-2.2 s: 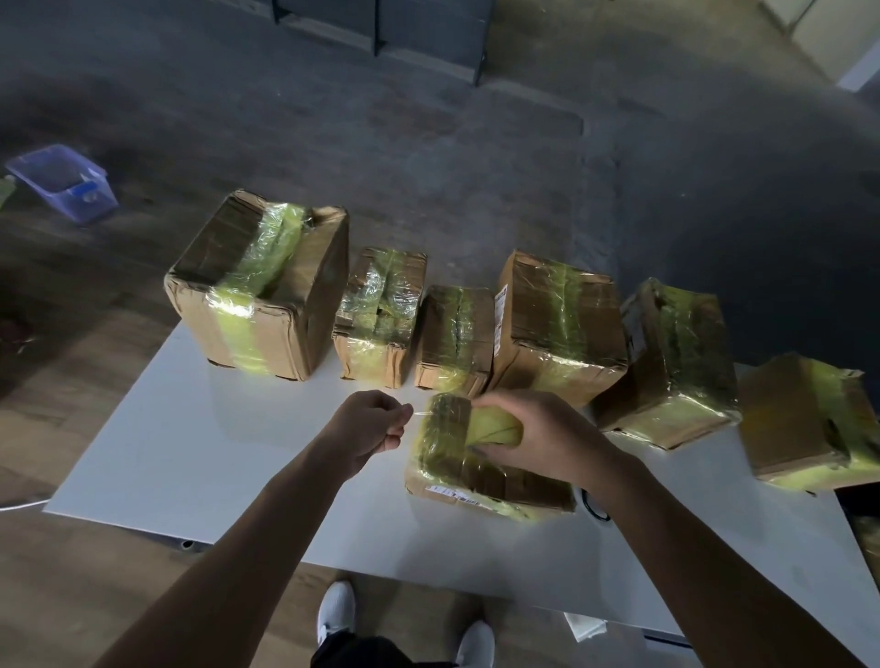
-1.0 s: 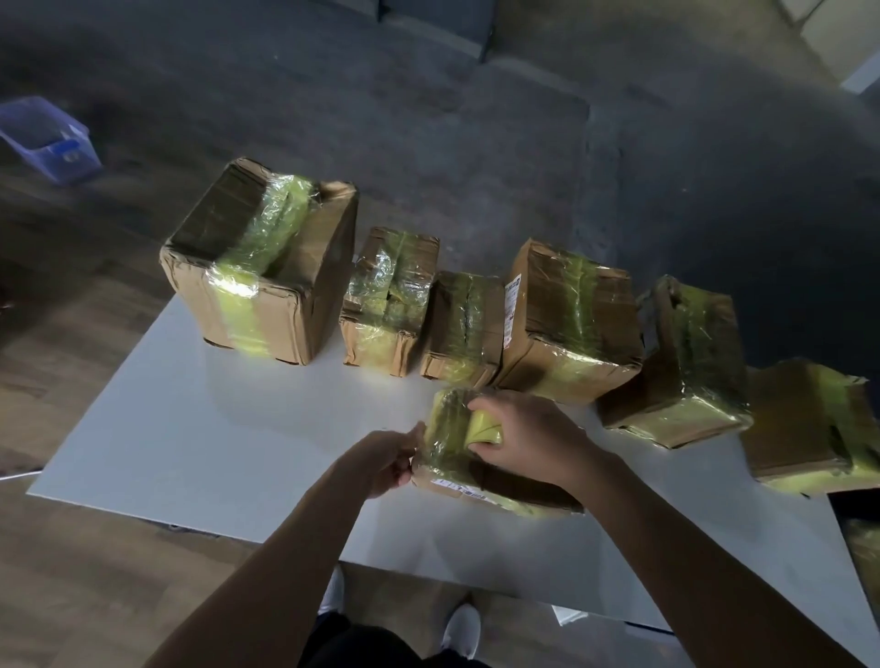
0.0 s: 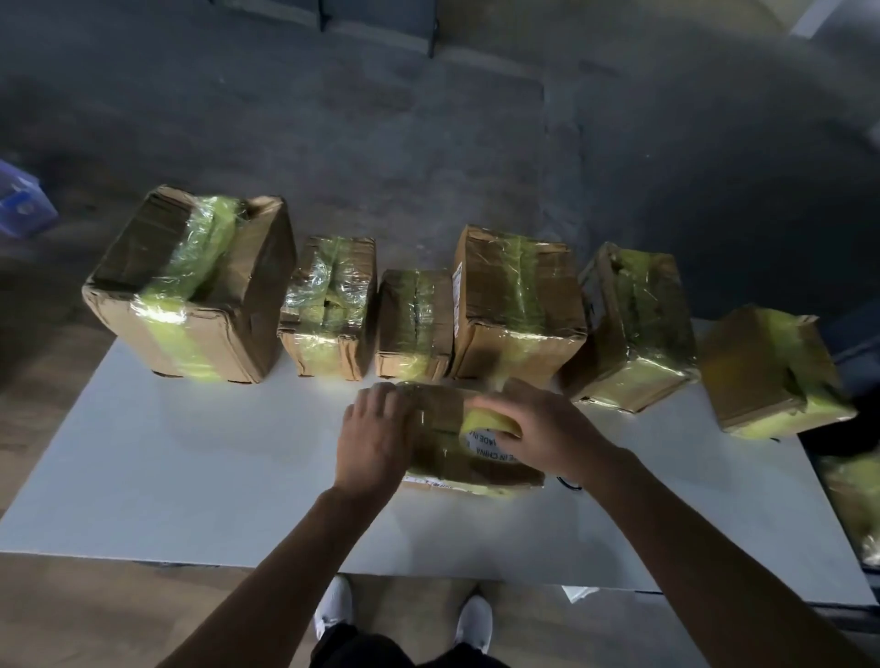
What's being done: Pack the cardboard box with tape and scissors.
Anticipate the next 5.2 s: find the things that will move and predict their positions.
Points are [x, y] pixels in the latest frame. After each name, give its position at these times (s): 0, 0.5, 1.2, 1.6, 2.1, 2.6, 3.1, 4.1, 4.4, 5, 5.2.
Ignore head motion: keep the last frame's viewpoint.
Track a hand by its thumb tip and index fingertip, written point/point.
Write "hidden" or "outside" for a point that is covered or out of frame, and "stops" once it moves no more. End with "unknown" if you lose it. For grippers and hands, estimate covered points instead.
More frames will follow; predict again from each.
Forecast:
small cardboard box with white label: [454, 443] [459, 438] [461, 439] [459, 439] [458, 440] [451, 436] [480, 420] [408, 409] [408, 411] [394, 416] [398, 416]
roll of yellow tape: [491, 432] [517, 428] [543, 431] [547, 433] [564, 460] [561, 460] [535, 375] [507, 380] [490, 391] [497, 405] [481, 424]
left hand: [418, 409]/[410, 395] [450, 478]/[441, 415] [470, 488]/[461, 419] [495, 490]/[486, 423] [489, 504]/[496, 438] [512, 486]/[551, 419] [481, 444]/[482, 356] [423, 436]/[419, 344] [431, 441]/[431, 357] [452, 440]/[464, 368] [453, 443]/[468, 381]
right hand: [493, 437]/[469, 399] [517, 435]/[499, 397] [548, 436]/[523, 406] [547, 444]/[527, 402] [556, 465]/[543, 438] [558, 474]/[552, 441] [554, 372]/[534, 335] [517, 373]/[491, 335] [501, 391]/[481, 361] [503, 412]/[487, 374] [478, 426]/[466, 399]

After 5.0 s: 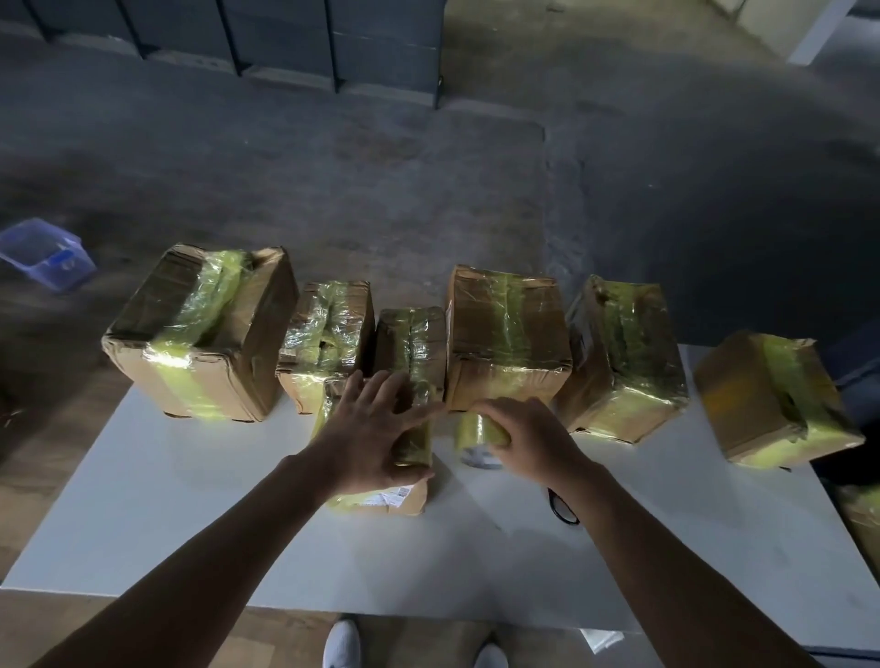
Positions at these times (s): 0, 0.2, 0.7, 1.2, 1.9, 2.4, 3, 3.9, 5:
small cardboard box with white label: [378, 450] [383, 451] [407, 453] [379, 465] [387, 453] [392, 452] [399, 447] [438, 434] [396, 438]
roll of yellow tape: [481, 438] [468, 458] [449, 421] [391, 430] [460, 417] [482, 423] [489, 456] [508, 406] [493, 417]
left hand: [433, 473]/[444, 402] [433, 476]/[449, 415] [387, 476]/[376, 418] [362, 502]/[344, 418] [398, 487]/[371, 421] [445, 480]/[418, 388] [443, 493]/[422, 395] [440, 465]/[441, 374] [404, 474]/[409, 398]
right hand: [488, 444]/[471, 408] [466, 459]/[454, 432] [468, 429]/[448, 385] [403, 441]/[383, 391] [455, 437]/[439, 387] [476, 439]/[459, 398] [491, 469]/[482, 422] [515, 405]/[490, 373] [495, 421]/[473, 396]

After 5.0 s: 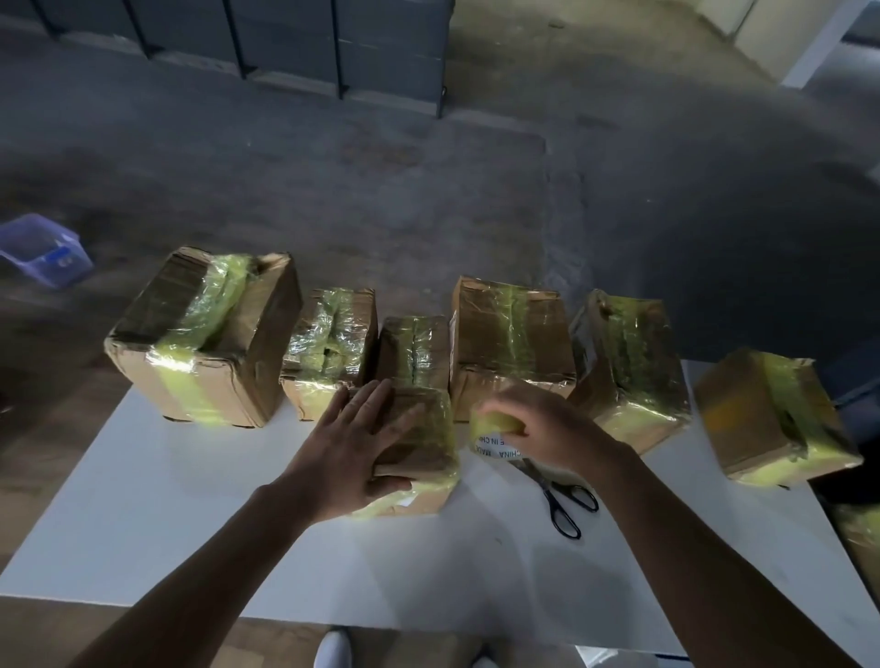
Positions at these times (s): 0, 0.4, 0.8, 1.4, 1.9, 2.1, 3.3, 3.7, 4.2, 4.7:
small cardboard box with white label: [403, 450] [390, 452] [388, 457] [405, 506] [360, 507] [371, 497] [395, 471] stops
roll of yellow tape: [498, 430] [465, 451] [481, 464] [479, 464] [460, 483] [471, 491] [494, 514] [477, 515] stops
black-handled scissors: [553, 490] [553, 490] [553, 490] [553, 490] [553, 490] [553, 490] [549, 478] [550, 485] [524, 474] [499, 474]
left hand: [407, 486]/[414, 409] [433, 495]/[436, 406] [437, 490]/[446, 417] [444, 431]/[449, 411] [424, 526]/[425, 461] [435, 495]/[432, 445] [441, 563]/[458, 559] [468, 532]/[471, 532] [455, 528]/[468, 531] [449, 520]/[462, 532]
right hand: [499, 433]/[478, 408] [468, 452]/[447, 424] [498, 463]/[472, 425] [490, 457]/[484, 432] [484, 476]/[471, 462] [497, 478]/[484, 461] [559, 501]/[566, 484] [552, 524]/[561, 502] [521, 494]/[544, 495] [496, 475]/[534, 482]

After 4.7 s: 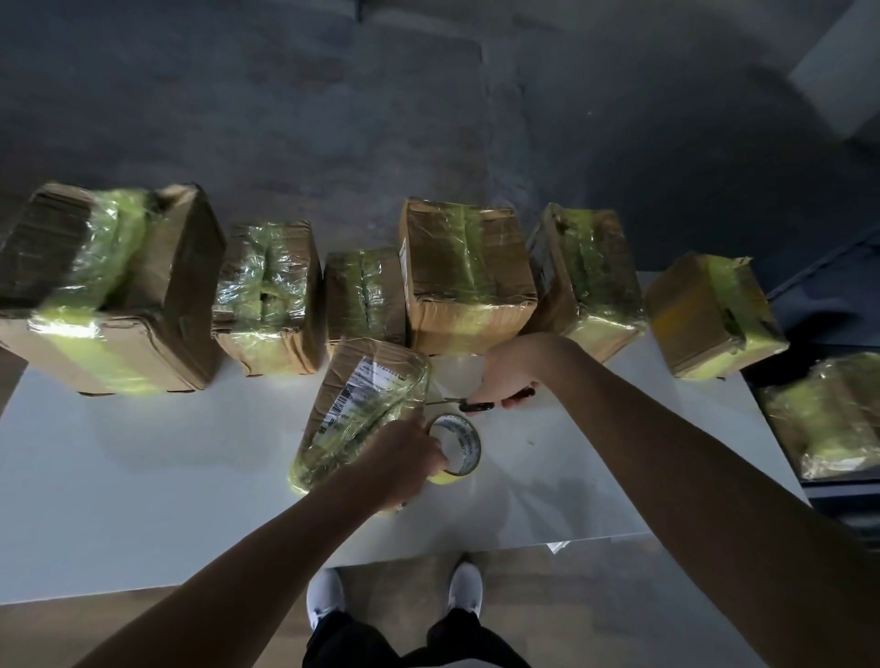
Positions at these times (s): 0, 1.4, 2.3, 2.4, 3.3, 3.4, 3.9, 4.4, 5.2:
small cardboard box with white label: [357, 413] [357, 413] [357, 413] [357, 413] [386, 424] [384, 420] [347, 402] [357, 395] [342, 408]
roll of yellow tape: [451, 448] [453, 447] [494, 450] [482, 452] stops
black-handled scissors: [474, 402] [516, 400] [543, 428] stops
left hand: [424, 454]/[438, 463] [421, 457]/[421, 458] [472, 445]/[473, 445] [461, 435]/[462, 432] [316, 351]/[343, 388] [319, 363]/[341, 384] [339, 352]/[281, 360] [306, 382]/[325, 398] [299, 398]/[270, 390]
right hand: [467, 404]/[505, 405] [518, 416]/[548, 416] [514, 402]/[512, 401] [488, 389]/[487, 399] [418, 322]/[437, 379] [416, 309]/[439, 364] [348, 343]/[393, 341] [365, 358]/[387, 336] [347, 394]/[396, 340]

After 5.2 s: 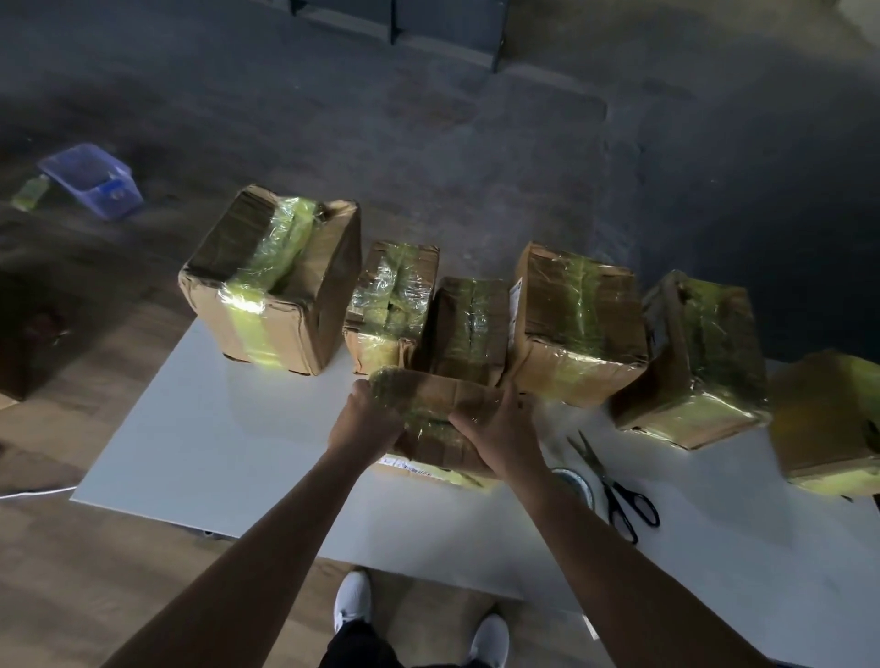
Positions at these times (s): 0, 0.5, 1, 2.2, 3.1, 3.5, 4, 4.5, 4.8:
small cardboard box with white label: [437, 424] [438, 424] [443, 427] [456, 410] [447, 412] [451, 403] [476, 384] [451, 413] [446, 423]
left hand: [404, 405]/[378, 392] [429, 408]/[372, 374] [435, 474]/[396, 360] [472, 445]/[452, 365] [415, 403]/[384, 368] [417, 385]/[399, 377] [455, 383]/[405, 371] [424, 408]/[419, 420] [420, 418]/[389, 420]
right hand: [448, 412]/[500, 373] [454, 431]/[512, 375] [455, 437]/[495, 386] [504, 362]/[508, 379] [508, 391]/[492, 408] [559, 375]/[525, 372] [582, 367]/[547, 367] [543, 387]/[531, 372] [537, 382]/[518, 404]

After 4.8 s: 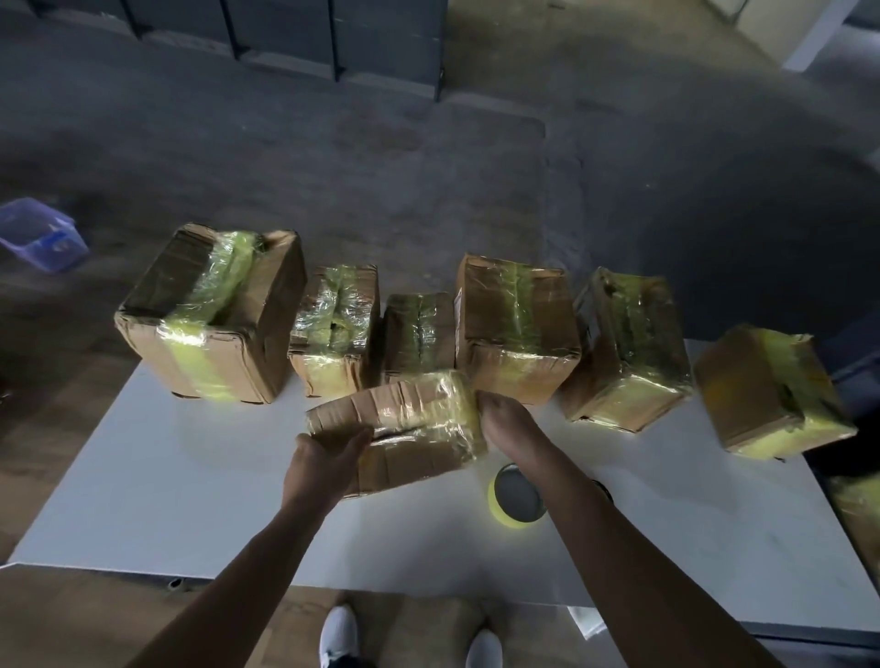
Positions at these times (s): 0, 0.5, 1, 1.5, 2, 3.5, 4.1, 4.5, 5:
small cardboard box with white label: [395, 431] [399, 433] [413, 448] [414, 465] [418, 468] [429, 470] [417, 464] [404, 460] [393, 458]
roll of yellow tape: [517, 496] [517, 496] [517, 496] [517, 496] [517, 496] [541, 422] [421, 408] [368, 404] [370, 408]
left hand: [367, 429]/[339, 436] [364, 426]/[328, 435] [377, 458]/[345, 449] [378, 468]/[350, 449] [404, 478]/[412, 450] [413, 500]/[362, 415] [382, 499]/[359, 413] [343, 426]/[352, 438] [361, 477]/[360, 456]
right hand: [474, 381]/[458, 404] [443, 409]/[463, 418] [447, 439]/[468, 425] [425, 460]/[457, 411] [425, 458]/[451, 414] [542, 421]/[556, 416] [463, 405]/[471, 397] [422, 423]/[428, 387] [421, 431]/[430, 395]

